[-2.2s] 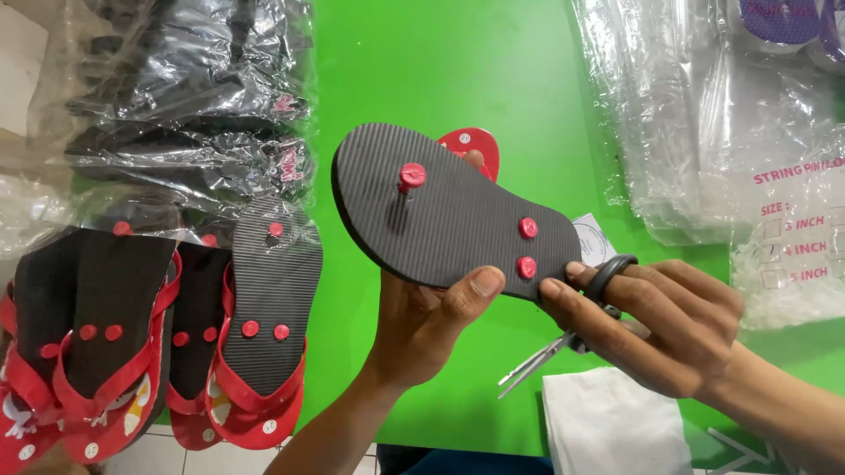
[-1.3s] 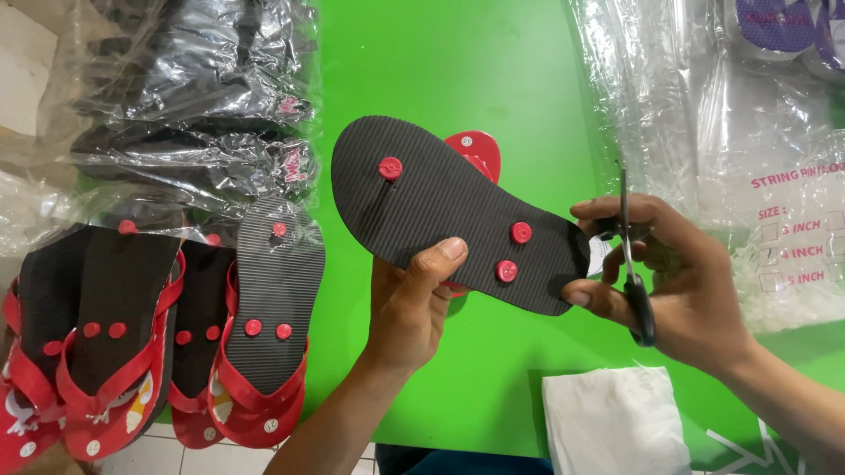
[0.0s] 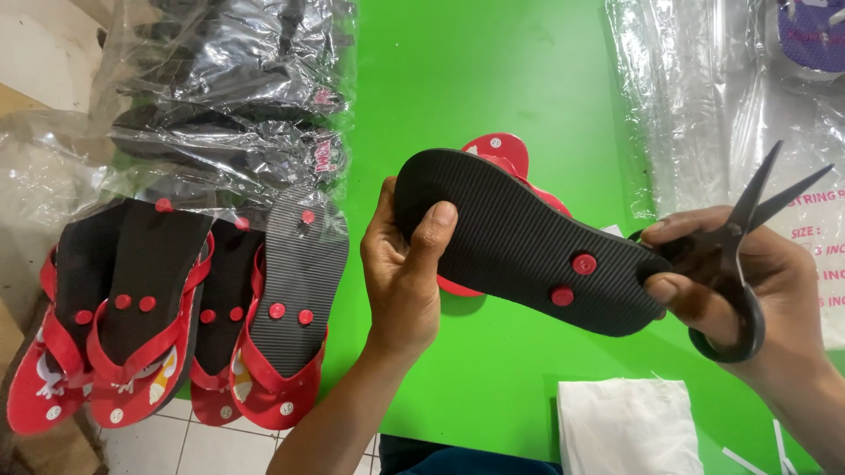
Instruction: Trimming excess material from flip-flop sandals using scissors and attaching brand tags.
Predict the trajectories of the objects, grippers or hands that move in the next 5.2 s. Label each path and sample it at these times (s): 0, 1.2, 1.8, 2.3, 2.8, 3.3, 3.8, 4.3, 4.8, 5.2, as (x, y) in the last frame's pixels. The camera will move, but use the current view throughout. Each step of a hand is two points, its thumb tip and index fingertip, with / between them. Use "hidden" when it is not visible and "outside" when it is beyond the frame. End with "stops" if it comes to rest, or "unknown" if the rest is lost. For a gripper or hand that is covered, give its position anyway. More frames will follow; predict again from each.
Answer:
red flip-flop with black sole: (522, 241) (482, 193) (560, 205) (558, 202) (530, 189) (550, 221) (562, 226) (554, 216) (550, 217) (541, 223)
black-handled scissors: (733, 244) (608, 272) (628, 255) (655, 248) (604, 292) (600, 304) (602, 315) stops
left hand: (445, 210)/(439, 205) (443, 193)/(436, 193) (520, 237)/(491, 234) (559, 296)/(544, 247) (518, 279)/(502, 254) (520, 298)/(515, 263) (525, 307)/(518, 278) (520, 313)/(489, 245) (524, 309)/(506, 280) (528, 314)/(502, 280)
right hand: (651, 287)/(658, 247) (562, 290)/(575, 242) (581, 284)/(580, 257) (604, 287)/(598, 233) (592, 305)/(602, 265) (595, 314)/(604, 276) (598, 333)/(602, 291) (586, 332)/(601, 295) (582, 330)/(610, 307) (575, 349)/(602, 314)

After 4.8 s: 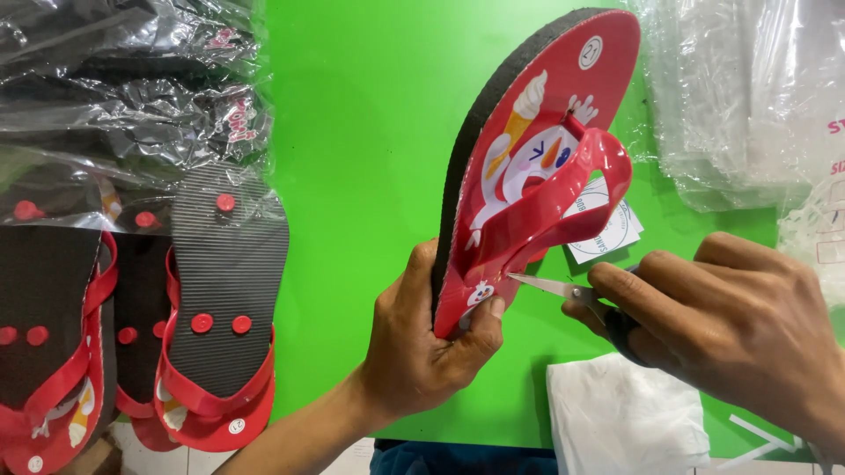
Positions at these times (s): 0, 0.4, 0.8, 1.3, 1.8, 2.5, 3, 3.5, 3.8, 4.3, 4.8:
red flip-flop with black sole: (523, 182) (513, 189) (497, 194) (469, 180) (490, 190) (475, 184) (475, 178) (450, 172) (457, 180) (464, 191) (465, 188)
black-handled scissors: (585, 294) (588, 300) (586, 308) (584, 298) (592, 306) (589, 301) (588, 303) (618, 305) (602, 305) (578, 316) (612, 294)
left hand: (497, 303)/(473, 268) (503, 306)/(469, 266) (498, 322)/(459, 291) (509, 297)/(475, 259) (514, 306)/(487, 256) (513, 312)/(473, 232) (512, 307)/(472, 227) (482, 288)/(447, 210) (481, 295)/(459, 244) (473, 296)/(456, 305) (475, 279)/(458, 260)
right hand: (570, 314)/(603, 284) (563, 336)/(594, 292) (554, 342)/(590, 300) (546, 327)/(592, 295) (568, 354)/(593, 303) (574, 318)/(604, 292) (561, 345)/(597, 300) (584, 370)/(598, 303) (562, 362)/(574, 288) (542, 361)/(555, 294) (556, 340)/(567, 279)

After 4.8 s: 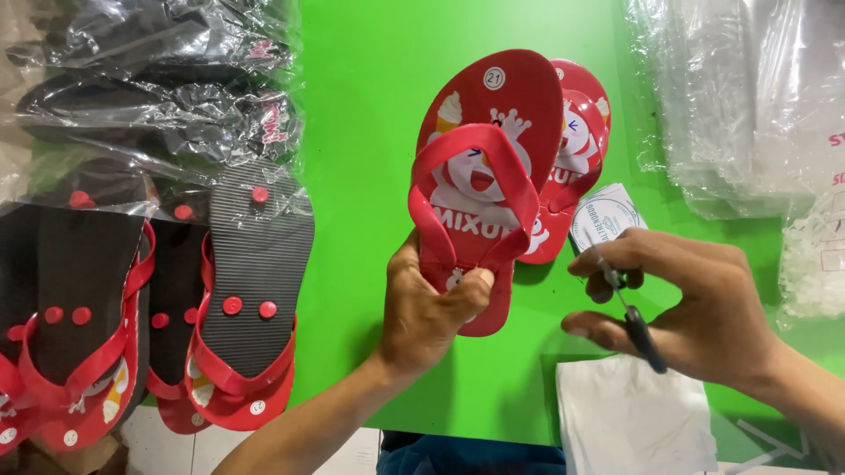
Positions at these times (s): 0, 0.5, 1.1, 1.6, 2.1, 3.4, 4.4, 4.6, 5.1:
red flip-flop with black sole: (482, 191) (504, 210) (527, 229) (536, 231) (526, 299) (527, 322) stops
black-handled scissors: (621, 293) (618, 237) (663, 175) (681, 182) (629, 248) (585, 282) (582, 277) stops
left hand: (489, 277)/(473, 259) (480, 258)/(480, 291) (499, 278)/(494, 293) (534, 304)/(533, 285) (485, 284)/(498, 263) (468, 274)/(479, 269) (473, 276)/(489, 262) stops
right hand: (566, 335)/(578, 278) (564, 291)/(571, 205) (594, 238)/(604, 175) (610, 237)/(616, 176) (573, 287)/(589, 212) (609, 301)/(595, 258) (603, 284)/(596, 256) (614, 276)/(603, 259) (600, 285)/(595, 258)

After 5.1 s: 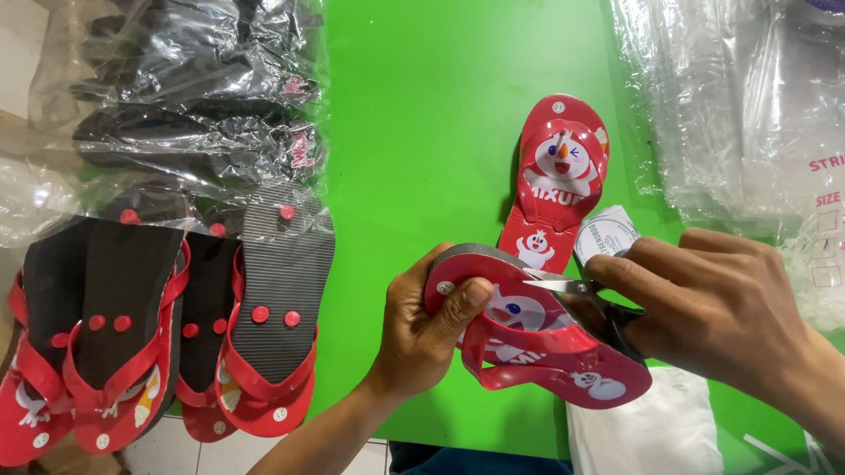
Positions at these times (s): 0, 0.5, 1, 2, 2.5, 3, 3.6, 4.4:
red flip-flop with black sole: (532, 329) (531, 328) (532, 329) (533, 330) (532, 316) (542, 258) (558, 259) (534, 260)
black-handled scissors: (586, 288) (587, 289) (590, 292) (587, 293) (633, 251) (646, 225) (639, 211) (656, 248)
left hand: (483, 285)/(497, 277) (477, 283)/(489, 275) (476, 283)/(489, 278) (478, 279)/(490, 271) (464, 264)/(472, 263) (411, 262)/(451, 215) (466, 294)/(421, 183) (510, 305)/(418, 194)
right hand: (603, 297)/(597, 272) (624, 292)/(601, 270) (606, 295)/(603, 279) (602, 294)/(596, 283) (607, 306)/(588, 265) (601, 271)/(591, 246) (615, 244)/(597, 234) (606, 276)/(599, 239)

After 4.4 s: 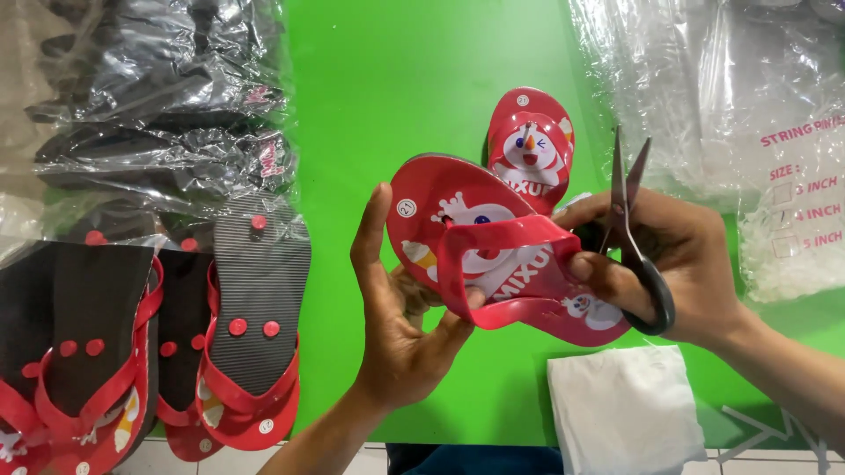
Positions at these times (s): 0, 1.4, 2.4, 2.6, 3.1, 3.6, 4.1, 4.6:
red flip-flop with black sole: (502, 251) (520, 250) (534, 212) (548, 206) (531, 137) (585, 174) (594, 195) (598, 203)
black-handled scissors: (619, 231) (661, 170) (713, 152) (724, 142) (740, 222) (551, 284) (549, 292) (549, 297)
left hand: (480, 297)/(382, 194) (470, 292)/(403, 220) (433, 281)/(399, 232) (427, 278)/(419, 233) (415, 260)/(393, 237) (460, 282)/(438, 259) (466, 291)/(441, 270) (469, 294)/(443, 275)
right hand: (574, 262)/(565, 226) (655, 210)/(586, 172) (650, 205)/(658, 157) (663, 180)/(661, 156) (657, 252)/(674, 169) (538, 334)/(582, 269) (541, 330)/(576, 279) (536, 342)/(576, 279)

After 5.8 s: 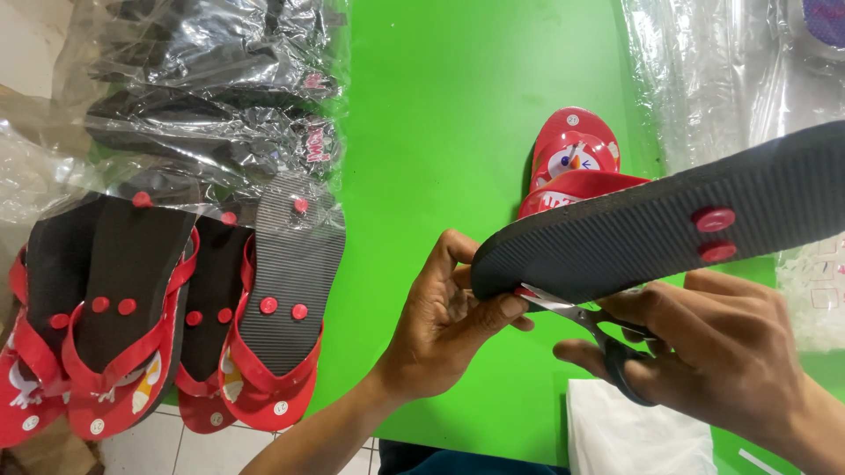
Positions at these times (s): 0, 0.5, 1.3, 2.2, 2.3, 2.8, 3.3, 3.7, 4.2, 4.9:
red flip-flop with black sole: (660, 224) (653, 218) (652, 221) (655, 219) (657, 222) (662, 227) (660, 228) (656, 218) (658, 211) (622, 179)
black-handled scissors: (586, 317) (585, 314) (581, 311) (588, 313) (589, 315) (587, 316) (585, 312) (585, 306) (587, 308) (796, 221)
left hand: (517, 303)/(488, 281) (516, 298)/(488, 275) (517, 298)/(490, 278) (516, 300)/(492, 276) (518, 300)/(491, 276) (522, 303)/(495, 280) (521, 301)/(492, 277) (519, 297)/(493, 275) (516, 294)/(487, 272) (502, 284)/(472, 264)
right hand: (563, 355)/(612, 313) (563, 344)/(603, 309) (554, 349)/(605, 300) (565, 366)/(614, 302) (564, 368)/(613, 304) (562, 363)/(609, 309) (565, 345)/(606, 309) (564, 356)/(606, 298) (565, 358)/(602, 300) (703, 238)/(764, 197)

